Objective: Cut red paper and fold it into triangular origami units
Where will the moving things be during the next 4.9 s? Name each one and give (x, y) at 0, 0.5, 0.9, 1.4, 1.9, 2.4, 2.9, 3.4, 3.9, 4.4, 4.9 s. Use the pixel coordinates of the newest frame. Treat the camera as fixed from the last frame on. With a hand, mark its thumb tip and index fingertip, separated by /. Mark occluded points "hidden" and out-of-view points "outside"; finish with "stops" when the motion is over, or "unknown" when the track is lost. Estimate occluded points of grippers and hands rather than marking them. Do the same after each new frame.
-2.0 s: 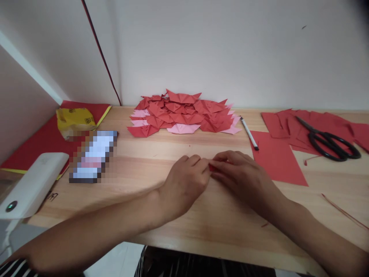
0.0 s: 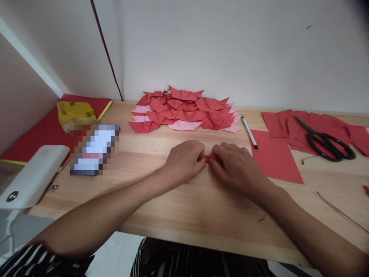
left hand: (201, 159)/(199, 161) (202, 158)/(197, 160) (201, 157)/(198, 160) (202, 159)/(201, 156) (204, 162)/(209, 162) (205, 164)/(201, 165) (200, 167)/(198, 169) (198, 165)/(197, 168) (199, 166)/(196, 168) (200, 168)/(201, 167) (201, 169)/(199, 171)
right hand: (214, 159)/(217, 164) (215, 159)/(218, 164) (211, 158)/(216, 162) (216, 161)/(217, 162) (218, 161)/(217, 161) (220, 161)/(215, 154) (218, 180)/(206, 166) (218, 181)/(209, 166) (218, 177)/(207, 164) (211, 173)/(206, 160) (218, 171)/(217, 162)

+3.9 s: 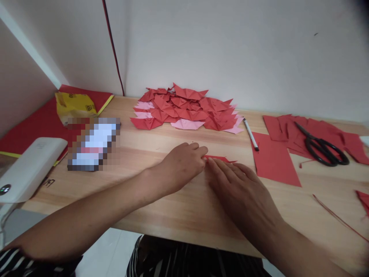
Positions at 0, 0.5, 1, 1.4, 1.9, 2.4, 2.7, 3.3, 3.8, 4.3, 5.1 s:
right hand: (220, 177)/(209, 164) (213, 172)/(208, 160) (220, 171)/(219, 162) (215, 176)/(210, 157) (213, 173)/(219, 157) (210, 182)/(213, 160) (214, 181)/(218, 161) (215, 181)/(219, 162) (207, 172)/(214, 154) (211, 172)/(219, 161) (212, 178)/(219, 160)

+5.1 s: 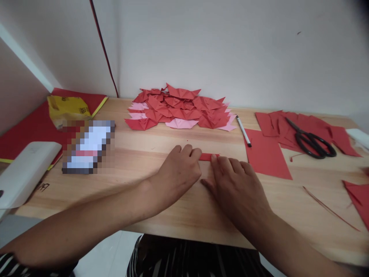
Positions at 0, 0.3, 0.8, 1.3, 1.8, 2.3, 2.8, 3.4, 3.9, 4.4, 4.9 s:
folded red paper strip: (206, 157) (208, 157) (207, 158) (206, 154) (207, 162) (207, 162) (208, 162) (200, 142) stops
left hand: (192, 164)/(191, 167) (195, 166)/(194, 164) (190, 159)/(191, 161) (196, 154)/(198, 157) (205, 160)/(205, 162) (206, 160)/(205, 161) (206, 161)/(207, 163) (199, 143)/(199, 142) (198, 147)/(197, 143) (201, 152)/(207, 144) (201, 150)/(206, 142)
right hand: (206, 176)/(213, 157) (200, 174)/(203, 154) (215, 165)/(214, 153) (216, 154)/(214, 156) (211, 154)/(212, 153) (206, 154)/(210, 160) (207, 150)/(211, 157) (210, 158)/(201, 152) (208, 158)/(203, 154) (207, 155)/(203, 158) (210, 156)/(204, 157)

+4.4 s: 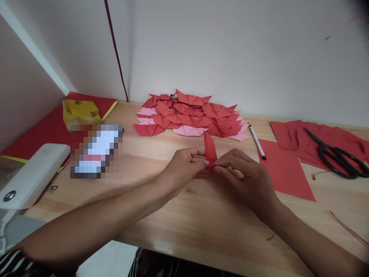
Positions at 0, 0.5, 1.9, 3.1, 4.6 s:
folded red paper strip: (210, 152) (211, 153) (214, 155) (216, 154) (219, 175)
left hand: (211, 164)/(218, 155) (211, 161)/(217, 154) (216, 168)/(219, 166) (218, 169)/(218, 164) (207, 176)/(219, 169)
right hand: (218, 167)/(213, 170) (221, 170)/(214, 170) (218, 164)/(219, 170) (217, 161)/(223, 167) (221, 169)/(222, 172)

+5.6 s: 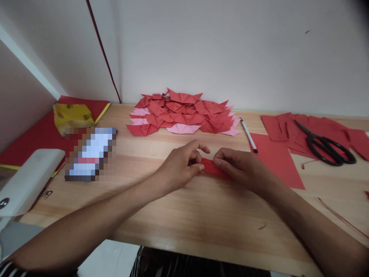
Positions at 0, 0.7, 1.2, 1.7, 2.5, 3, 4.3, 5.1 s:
folded red paper strip: (213, 168) (215, 169) (216, 169) (220, 172) (208, 165) (205, 162) (204, 154) (204, 155)
left hand: (202, 167)/(210, 155) (199, 163)/(207, 156) (202, 179)/(213, 167) (200, 178)/(212, 167) (186, 179)/(206, 168) (194, 178)/(206, 167) (198, 174)/(203, 168) (200, 175)/(202, 172)
right hand: (216, 160)/(220, 169) (215, 160)/(220, 169) (215, 160)/(222, 167) (225, 159)/(214, 157) (222, 184)/(212, 169) (223, 177)/(207, 162) (212, 165)/(199, 154) (213, 168)/(199, 156)

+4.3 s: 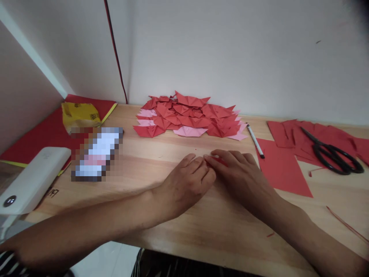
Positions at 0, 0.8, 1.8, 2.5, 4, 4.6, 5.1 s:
folded red paper strip: (212, 158) (212, 159) (211, 167) (214, 162) (213, 163) (210, 166) (209, 164)
left hand: (206, 178)/(211, 172) (208, 179)/(210, 176) (209, 180)/(210, 178) (206, 181)/(211, 168) (207, 178)/(209, 152) (200, 170)/(203, 163) (194, 167)/(200, 164)
right hand: (220, 169)/(206, 158) (220, 172)/(207, 159) (225, 174)/(211, 162) (230, 165)/(215, 155) (224, 166)/(225, 163) (222, 168)/(223, 167) (224, 165)/(223, 168)

